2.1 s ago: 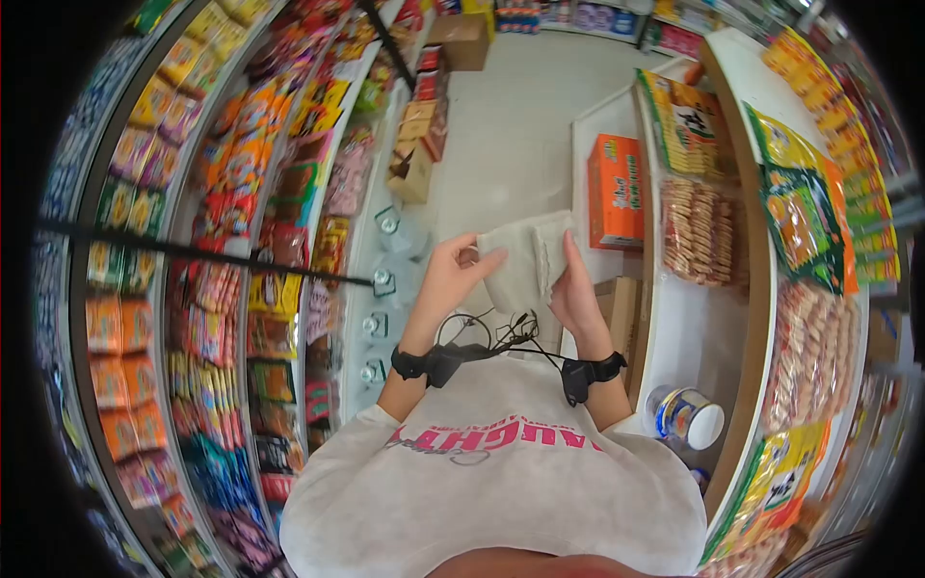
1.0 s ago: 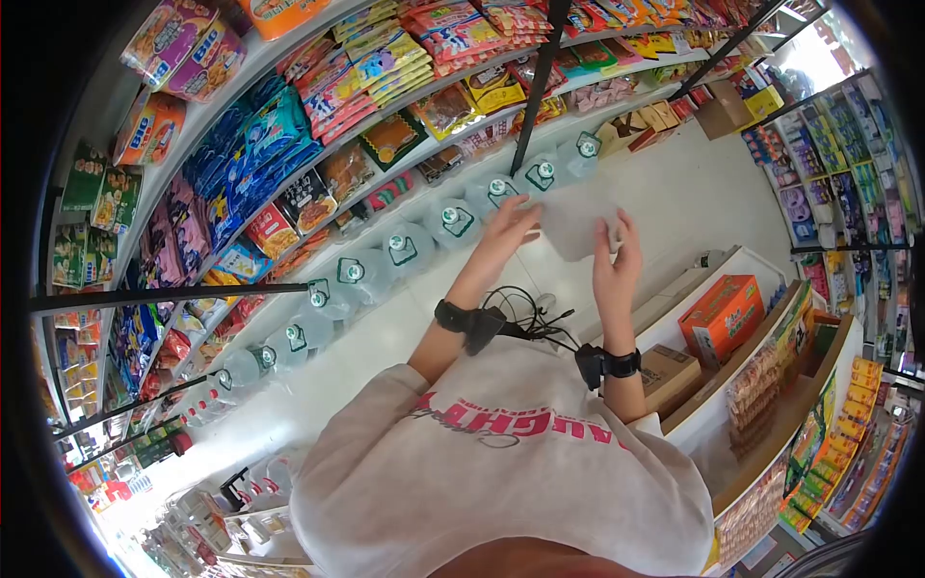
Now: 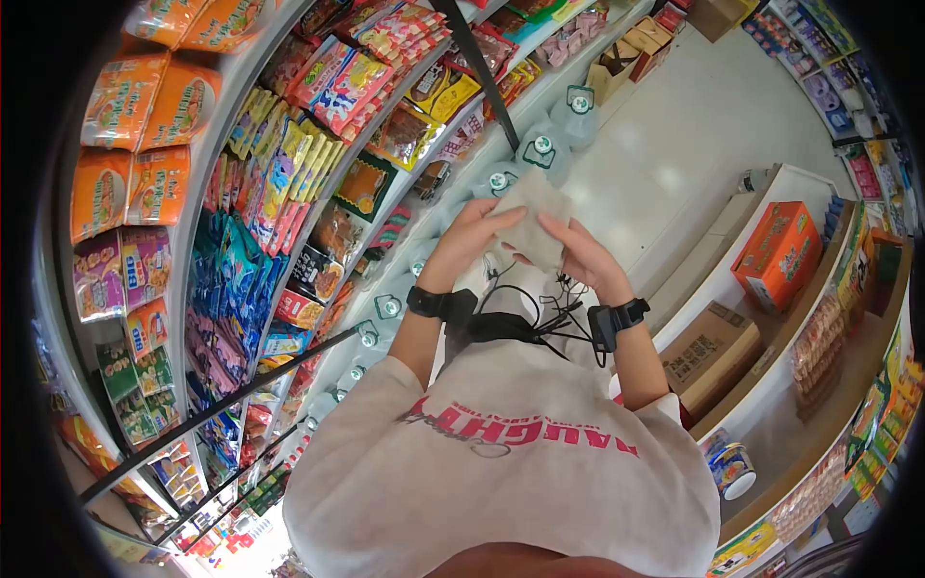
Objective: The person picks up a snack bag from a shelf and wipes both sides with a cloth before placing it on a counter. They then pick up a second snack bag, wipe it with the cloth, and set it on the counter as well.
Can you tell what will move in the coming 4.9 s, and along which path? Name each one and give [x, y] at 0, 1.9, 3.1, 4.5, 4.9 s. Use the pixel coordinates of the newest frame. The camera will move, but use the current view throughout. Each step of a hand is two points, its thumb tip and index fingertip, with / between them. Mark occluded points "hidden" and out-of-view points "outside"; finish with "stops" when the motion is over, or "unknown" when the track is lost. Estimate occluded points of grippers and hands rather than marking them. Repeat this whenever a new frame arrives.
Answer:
pale grey-green cloth: [532, 221] [370, 200] [480, 89] [223, 94] [279, 5]
green and orange snack bag: [363, 186] [349, 211] [404, 67] [405, 61] [418, 106]
left hand: [520, 210]/[528, 210] [354, 228]/[351, 218] [350, 94]/[404, 56] [316, 142]/[372, 106] [346, 144]/[394, 124]
right hand: [545, 214]/[527, 212] [373, 199]/[378, 189] [466, 134]/[477, 83] [253, 137]/[212, 80] [305, 56]/outside

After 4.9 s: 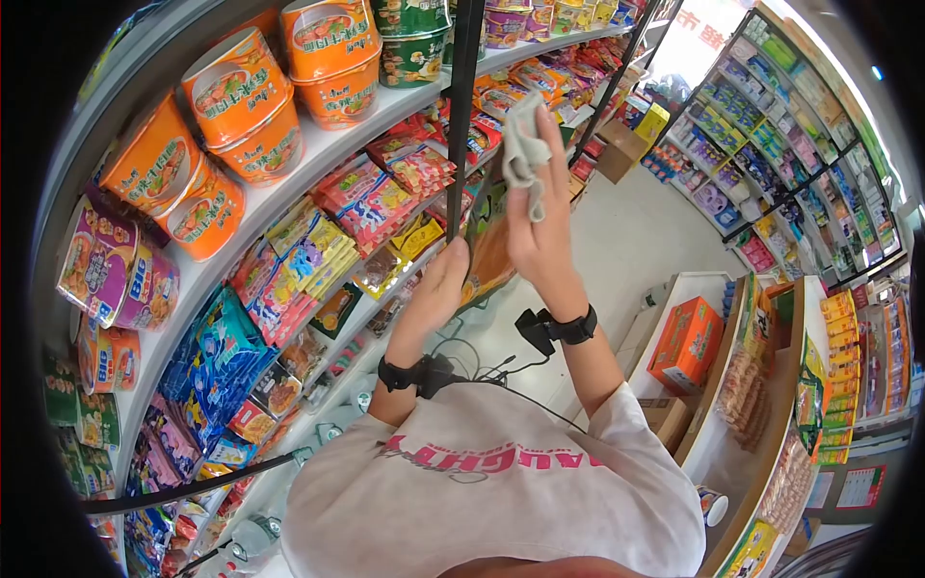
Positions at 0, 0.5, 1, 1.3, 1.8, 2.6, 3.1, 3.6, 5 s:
pale grey-green cloth: [523, 146] [523, 188] [532, 202] [573, 280] [604, 277] [485, 296] [437, 318] [559, 333] [710, 327]
green and orange snack bag: [488, 231] [486, 214] [466, 221] [467, 225] [544, 225] [498, 236] [460, 250] [475, 290] [695, 348]
left hand: [455, 242]/[465, 240] [441, 223]/[469, 216] [421, 234]/[460, 221] [410, 242]/[437, 229] [457, 234]/[461, 208] [471, 254]/[499, 243] [405, 250]/[443, 240] [424, 265]/[456, 259] [683, 353]/[680, 331]
right hand: [519, 181]/[519, 132] [520, 228]/[526, 185] [515, 230]/[521, 206] [550, 265]/[550, 244] [560, 288]/[568, 265] [485, 298]/[496, 250] [448, 337]/[438, 293] [546, 315]/[535, 311] [713, 342]/[720, 319]

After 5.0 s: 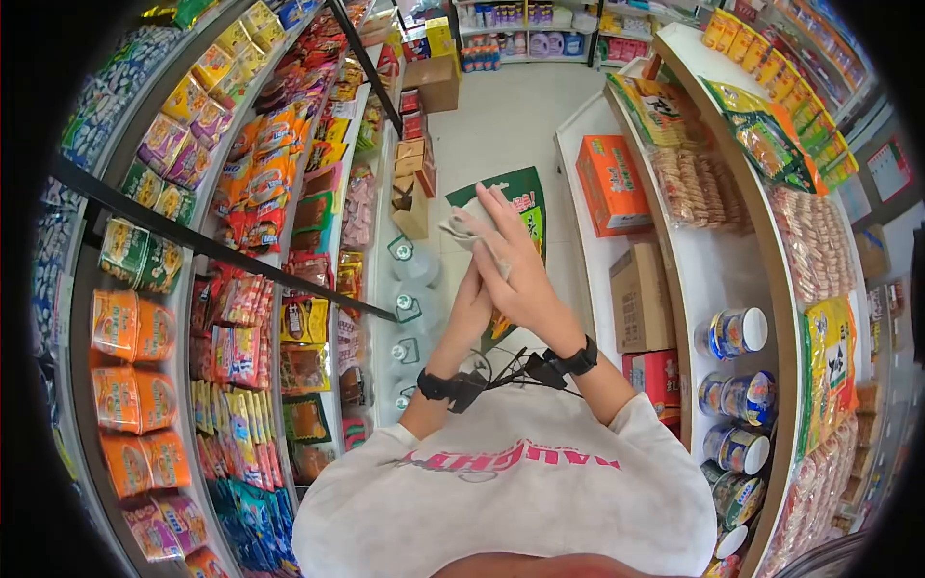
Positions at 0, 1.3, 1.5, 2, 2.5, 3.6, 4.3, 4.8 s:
pale grey-green cloth: [471, 228] [616, 136] [639, 149] [616, 130] [566, 67] [775, 160] [742, 114] [729, 91]
green and orange snack bag: [517, 238] [557, 150] [582, 139] [602, 110] [540, 74] [755, 123] [765, 142] [767, 143]
left hand: [497, 263]/[490, 237] [526, 125]/[530, 123] [559, 110]/[556, 109] [606, 99]/[603, 105] [519, 46]/[547, 54] [725, 103]/[728, 101] [671, 85]/[677, 80] [528, 83]/[530, 90]
right hand: [492, 238]/[479, 207] [611, 122]/[589, 120] [625, 137]/[622, 127] [610, 122]/[618, 111] [551, 70]/[566, 69] [766, 145]/[767, 150] [738, 119]/[753, 116] [727, 95]/[734, 93]

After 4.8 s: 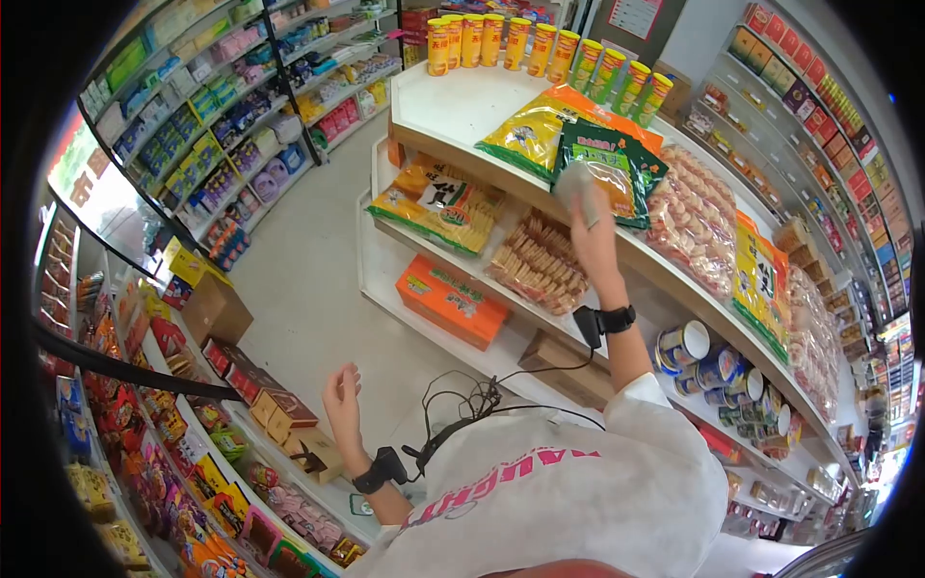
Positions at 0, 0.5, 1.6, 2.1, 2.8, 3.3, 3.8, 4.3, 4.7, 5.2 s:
pale grey-green cloth: [575, 189] [589, 209] [519, 423] outside outside outside outside outside outside outside
left hand: [347, 370]/[351, 364] [362, 411]/[367, 402] [523, 563]/[512, 553] outside outside outside outside stops
right hand: [578, 199]/[581, 185] [618, 199]/[615, 196] [529, 399]/[503, 395] outside outside outside outside outside outside outside

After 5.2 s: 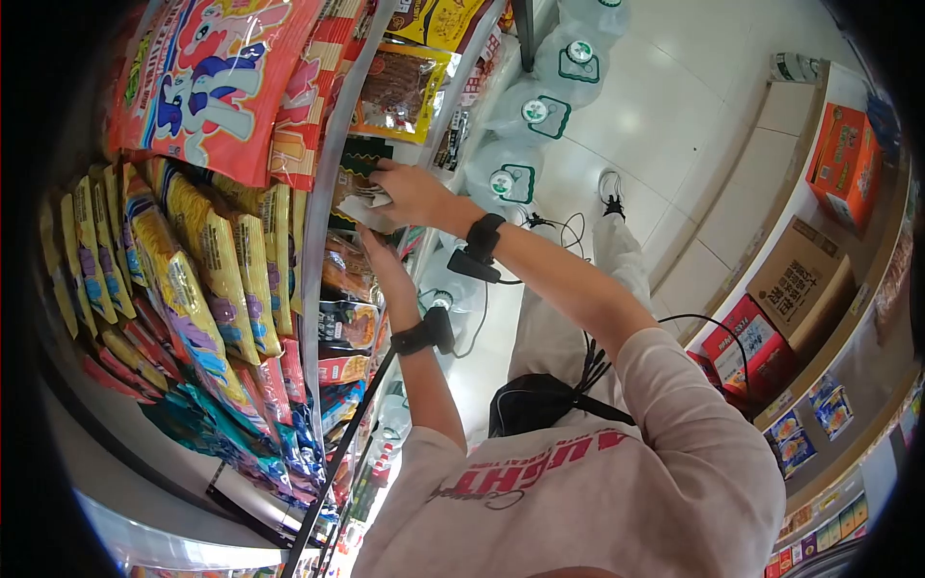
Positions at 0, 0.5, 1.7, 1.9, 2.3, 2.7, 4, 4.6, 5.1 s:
pale grey-green cloth: [370, 211] [467, 232] hidden hidden outside hidden hidden hidden hidden
green and orange snack bag: [358, 181] [391, 204] hidden hidden hidden hidden hidden hidden hidden
left hand: [360, 230]/[362, 221] [365, 262]/[384, 226] unknown
right hand: [376, 209]/[373, 183] [464, 213]/[468, 180] unknown

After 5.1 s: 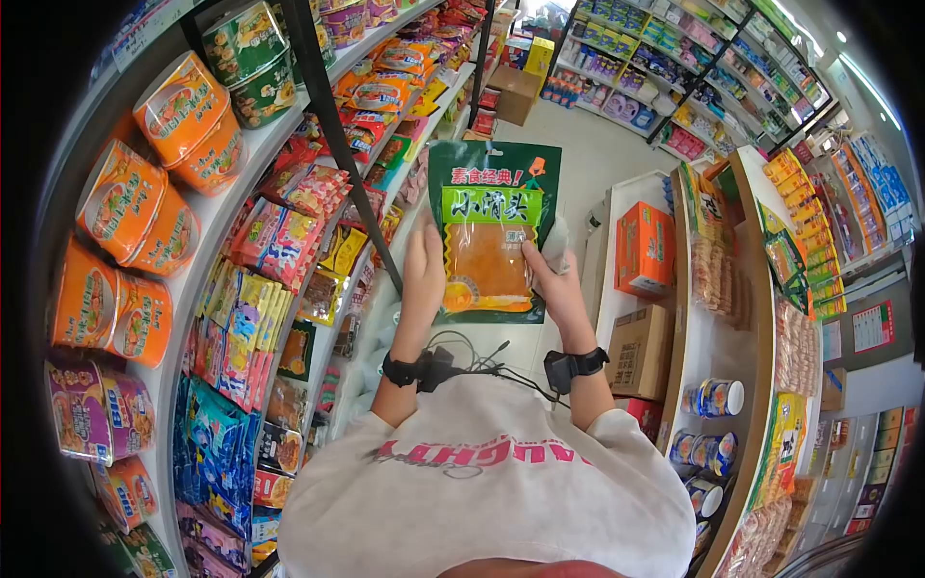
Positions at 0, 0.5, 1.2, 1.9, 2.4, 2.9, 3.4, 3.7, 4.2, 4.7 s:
pale grey-green cloth: [556, 249] [406, 260] [544, 217] [669, 310] [675, 270] [626, 201] [653, 194] [699, 208] [747, 241] [738, 218]
green and orange snack bag: [493, 234] [416, 227] [516, 295] [644, 276] [673, 250] [626, 169] [610, 173] [665, 171] [728, 184] [739, 212]
left hand: [434, 226]/[433, 211] [385, 260]/[414, 237] [521, 272]/[520, 258] [640, 244]/[624, 234] [663, 240]/[662, 245] [607, 160]/[620, 169] [589, 135]/[605, 148] [644, 175]/[646, 173] [711, 196]/[710, 179] [718, 218]/[720, 206]
right hand: [525, 250]/[523, 240] [410, 279]/[413, 228] [530, 237]/[527, 204] [665, 292]/[655, 281] [665, 275]/[684, 246] [618, 213]/[636, 181] [641, 186]/[638, 185] [687, 193]/[688, 192] [747, 235]/[744, 234] [731, 232]/[747, 210]

